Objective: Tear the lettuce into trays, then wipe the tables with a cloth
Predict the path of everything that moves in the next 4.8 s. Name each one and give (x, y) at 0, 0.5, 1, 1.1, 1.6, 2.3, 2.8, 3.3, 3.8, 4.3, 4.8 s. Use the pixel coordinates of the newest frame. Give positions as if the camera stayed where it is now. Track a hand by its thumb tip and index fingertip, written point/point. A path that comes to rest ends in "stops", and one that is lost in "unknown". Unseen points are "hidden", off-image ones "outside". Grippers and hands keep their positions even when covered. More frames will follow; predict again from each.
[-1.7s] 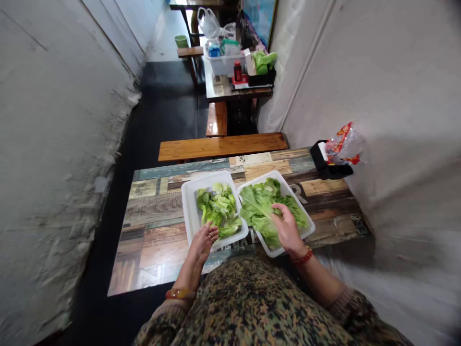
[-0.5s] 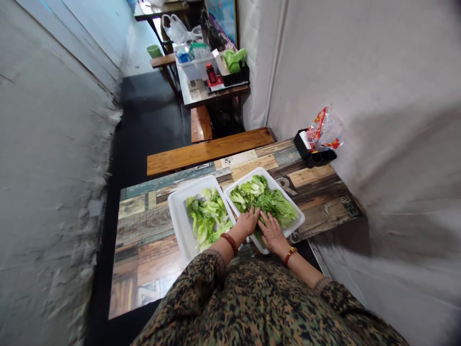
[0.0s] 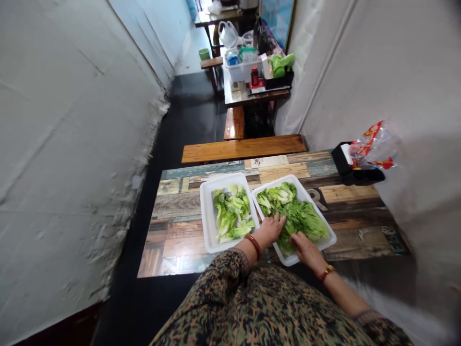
broad green lettuce leaf: hidden (226, 211) (226, 211) (226, 211) (230, 209) (287, 217) (293, 222) stops
left hand: (279, 228)/(285, 216) (238, 237)/(239, 221) (215, 249)/(218, 239) (214, 247)/(217, 237) (211, 232)/(213, 225) (227, 224)/(228, 222) (264, 227)/(268, 220) (278, 238)/(285, 221) (277, 244)/(284, 224) (227, 227)/(228, 219) (226, 224)/(225, 216)
right hand: (298, 246)/(290, 245) (260, 221)/(255, 218) (236, 216)/(233, 204) (236, 212)/(232, 203) (238, 202)/(235, 194) (298, 215)/(290, 203) (299, 248)/(291, 237) (287, 253)/(286, 256) (281, 232)/(279, 218) (242, 217)/(237, 215) (232, 218)/(230, 214)

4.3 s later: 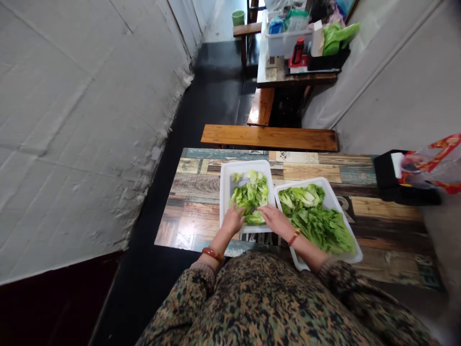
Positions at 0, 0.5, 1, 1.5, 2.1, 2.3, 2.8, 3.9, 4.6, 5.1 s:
blemished lettuce leaf: (249, 199) (244, 197) (247, 194) (254, 196) (234, 203) (226, 202) (239, 206) (86, 341) outside outside
left hand: (243, 217)/(245, 209) (242, 213)/(241, 205) (236, 212)/(236, 202) (243, 214)/(240, 207) (239, 202)/(242, 202) (233, 201)/(238, 202) (242, 213)/(245, 210) outside/(89, 330) outside outside
right hand: (263, 212)/(257, 209) (250, 209)/(247, 204) (252, 202)/(253, 198) (258, 210)/(259, 212) (259, 207)/(254, 200) (261, 207)/(256, 199) (250, 210)/(250, 201) (103, 344)/(122, 309) outside unknown

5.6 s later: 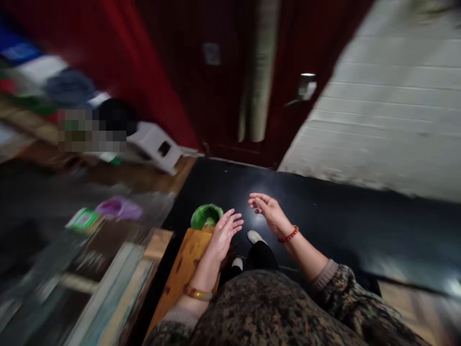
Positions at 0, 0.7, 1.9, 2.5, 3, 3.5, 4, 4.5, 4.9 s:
left hand: (235, 216)/(236, 210) outside outside outside unknown
right hand: (254, 197)/(251, 196) outside outside outside unknown

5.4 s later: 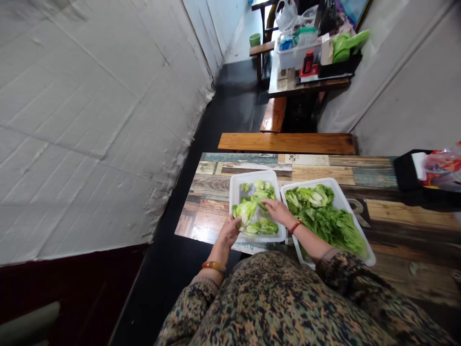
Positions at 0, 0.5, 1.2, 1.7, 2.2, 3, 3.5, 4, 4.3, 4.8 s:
pale green lettuce heart: (246, 210) (253, 204) (252, 207) (256, 204) (252, 206) (254, 206) (253, 203) (237, 206) stops
left hand: (246, 216)/(244, 211) (254, 211)/(251, 207) stops
right hand: (267, 204)/(261, 203) (256, 215)/(256, 209) (259, 213)/(257, 211) (262, 213)/(260, 212) (256, 216)/(258, 215) (260, 212)/(261, 214) (265, 209)/(264, 205) (262, 212)/(256, 202) (258, 215)/(256, 209) (260, 216)/(260, 209)

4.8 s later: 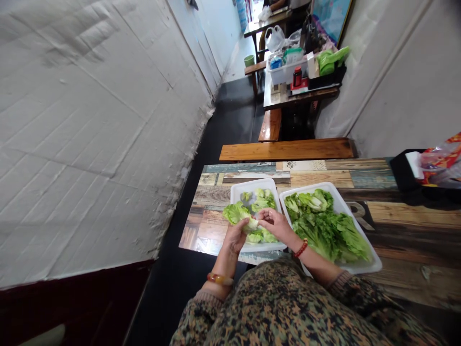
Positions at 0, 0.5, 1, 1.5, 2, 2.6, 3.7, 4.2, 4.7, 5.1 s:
pale green lettuce heart: (238, 215) (241, 217) (240, 216) (244, 216) (244, 217) (236, 223) hidden hidden (218, 246) (244, 223)
small white lettuce stem: hidden hidden hidden hidden (267, 217) (293, 199) (194, 251) hidden hidden hidden
left hand: (251, 219)/(249, 216) (255, 219)/(253, 215) (257, 217)/(252, 212) (260, 220)/(256, 215) (261, 221)/(258, 215) (251, 224)/(247, 221) unknown

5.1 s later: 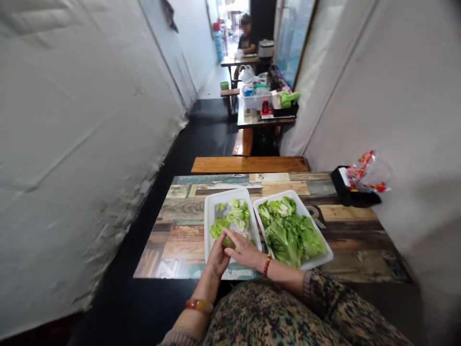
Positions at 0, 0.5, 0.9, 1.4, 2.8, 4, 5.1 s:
pale green lettuce heart: (222, 231) (256, 207) (272, 205) (269, 205) (266, 212) stops
small leafy lettuce piece: (241, 246) (241, 246) (241, 246) (241, 246) (241, 246) (234, 239) (229, 247)
left hand: (227, 231)/(231, 231) (249, 217)/(251, 213) (240, 211)/(241, 210) (231, 216)/(232, 213) (218, 233)/(218, 234) (230, 231)/(227, 232) (223, 239)/(223, 236)
right hand: (226, 252)/(221, 230) (262, 215)/(260, 202) (278, 209)/(277, 199) (264, 211)/(264, 203) (239, 238)/(235, 236) (232, 231)/(230, 230) (232, 212)/(233, 213)

